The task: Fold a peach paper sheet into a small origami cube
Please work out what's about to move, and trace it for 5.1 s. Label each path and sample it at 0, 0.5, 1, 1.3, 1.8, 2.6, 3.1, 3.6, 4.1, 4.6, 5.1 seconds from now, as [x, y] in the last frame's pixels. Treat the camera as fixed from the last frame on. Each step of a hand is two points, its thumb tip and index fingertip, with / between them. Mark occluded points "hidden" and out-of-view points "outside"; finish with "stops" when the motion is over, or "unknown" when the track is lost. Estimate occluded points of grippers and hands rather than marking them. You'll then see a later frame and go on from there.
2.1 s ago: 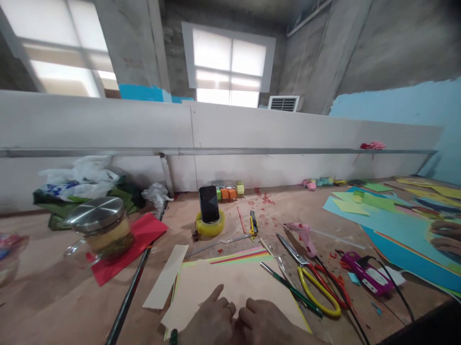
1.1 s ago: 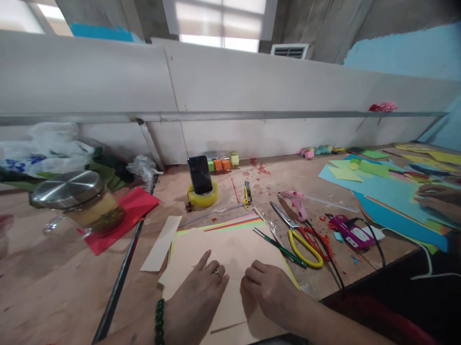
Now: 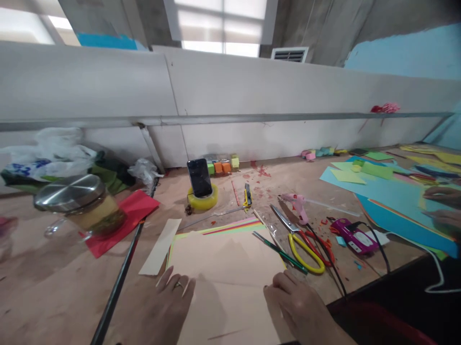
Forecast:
small peach paper sheet: [228, 273] [228, 274] [235, 273] [237, 271] [244, 280] [241, 276] [238, 281] [236, 299] [229, 280] [225, 266] [225, 272]
left hand: [173, 295]/[193, 286] [176, 304]/[186, 300] [223, 272]/[222, 247] [222, 263]/[224, 253] [223, 262]/[236, 267] [209, 282]/[228, 289] [206, 297]/[215, 305] [208, 303]/[226, 294] [204, 295]/[214, 302] [198, 279]/[208, 255] [199, 299]/[216, 290]
right hand: [279, 292]/[270, 301] [280, 293]/[274, 305] [282, 294]/[274, 305] [280, 293]/[272, 303] [268, 289]/[265, 266] [263, 291]/[258, 241] [261, 263]/[258, 236] [268, 279]/[251, 266] [254, 273]/[244, 280] [247, 254]/[242, 236] [246, 272]/[241, 273]

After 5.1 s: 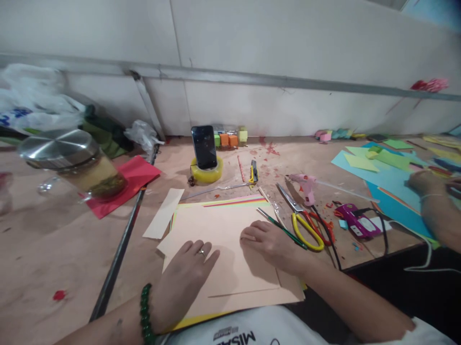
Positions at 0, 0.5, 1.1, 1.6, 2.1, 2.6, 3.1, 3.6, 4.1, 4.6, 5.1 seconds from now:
small peach paper sheet: [226, 241] [230, 242] [233, 235] [230, 267] [234, 264] [236, 260] [231, 241] [227, 244] [232, 238] [231, 251] [234, 250]
left hand: [201, 262]/[216, 256] [205, 254]/[209, 228] [211, 253]/[214, 253] unknown
right hand: [248, 243]/[242, 244] [269, 236]/[258, 238] [259, 230]/[253, 232] [253, 257]/[246, 261] [266, 278]/[243, 261] [264, 263]/[254, 265] [252, 238]/[255, 237] [243, 243]/[246, 225] [245, 239]/[259, 235] [247, 244]/[253, 238] [251, 236]/[254, 224]

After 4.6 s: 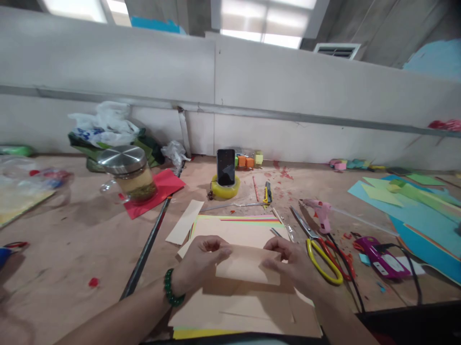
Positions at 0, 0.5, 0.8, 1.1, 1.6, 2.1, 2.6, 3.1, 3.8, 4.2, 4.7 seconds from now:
small peach paper sheet: [247, 264] [250, 264] [251, 264] [250, 265] [246, 268] [244, 273] stops
left hand: [235, 248]/[226, 258] [232, 250]/[224, 260] [232, 251]/[224, 262] [232, 251]/[225, 264] [225, 253]/[219, 267] [227, 262]/[234, 270] [226, 297]/[240, 293] [214, 299]/[220, 308] [216, 303]/[248, 286] [223, 307]/[237, 298] [206, 308]/[224, 304]
right hand: [262, 260]/[268, 255] [267, 251]/[269, 242] [270, 250]/[272, 240] [270, 251]/[272, 242] [266, 254]/[264, 246] [260, 254]/[254, 251] [260, 276]/[249, 286] [261, 283]/[251, 295] [271, 298]/[272, 311] [262, 301]/[260, 305] [286, 295]/[277, 301]

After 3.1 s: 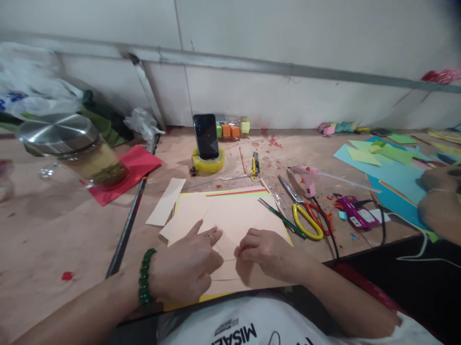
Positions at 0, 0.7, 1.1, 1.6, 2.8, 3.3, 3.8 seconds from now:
left hand: [201, 273]/[208, 279] [204, 276]/[235, 255] [211, 277]/[225, 266] [194, 282]/[213, 274] [190, 277]/[202, 278] [191, 272]/[203, 274] [206, 250]/[217, 225]
right hand: [248, 251]/[239, 262] [257, 261]/[258, 271] [249, 265]/[247, 268] [271, 256]/[263, 262] [263, 260]/[261, 264] [262, 263]/[258, 266] [263, 249]/[250, 243]

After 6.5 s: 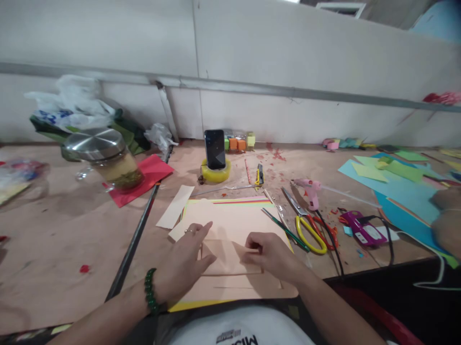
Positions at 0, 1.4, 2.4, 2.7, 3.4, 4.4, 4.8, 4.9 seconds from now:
small peach paper sheet: [230, 258] [235, 252] [238, 251] [238, 250] [238, 248] [235, 249] [233, 251] [233, 253]
left hand: [208, 253]/[213, 225] [216, 238]/[207, 244] [218, 237]/[206, 248] [215, 239]/[205, 246] [215, 239]/[205, 247] [219, 254]/[225, 258] [216, 265]/[214, 269] [215, 263]/[215, 270]
right hand: [246, 258]/[251, 257] [259, 242]/[259, 250] [261, 238]/[258, 243] [263, 238]/[260, 244] [263, 234]/[261, 243] [254, 241]/[247, 249] [246, 259]/[235, 261] [240, 266]/[238, 267]

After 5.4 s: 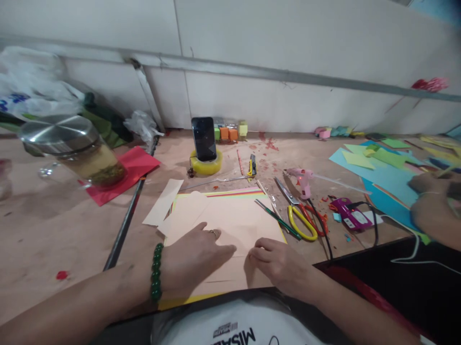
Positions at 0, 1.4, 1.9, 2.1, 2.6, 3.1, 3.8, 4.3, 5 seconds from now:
small peach paper sheet: [229, 247] [227, 245] [228, 243] [226, 244] [226, 241] [229, 241] [229, 242] [235, 242] [222, 220]
left hand: [216, 264]/[224, 261] [198, 262]/[205, 262] [217, 269]/[224, 255] [217, 268]/[225, 256] [217, 267]/[222, 253] [211, 267]/[222, 253] [206, 271]/[208, 261] [228, 262]/[232, 226] [210, 213]/[212, 206]
right hand: [252, 263]/[258, 275] [261, 257]/[251, 262] [260, 260]/[251, 264] [238, 254]/[236, 256] [234, 254]/[233, 253] [261, 249]/[258, 253] [261, 249]/[261, 256] [252, 244]/[252, 239] [225, 207]/[229, 210]

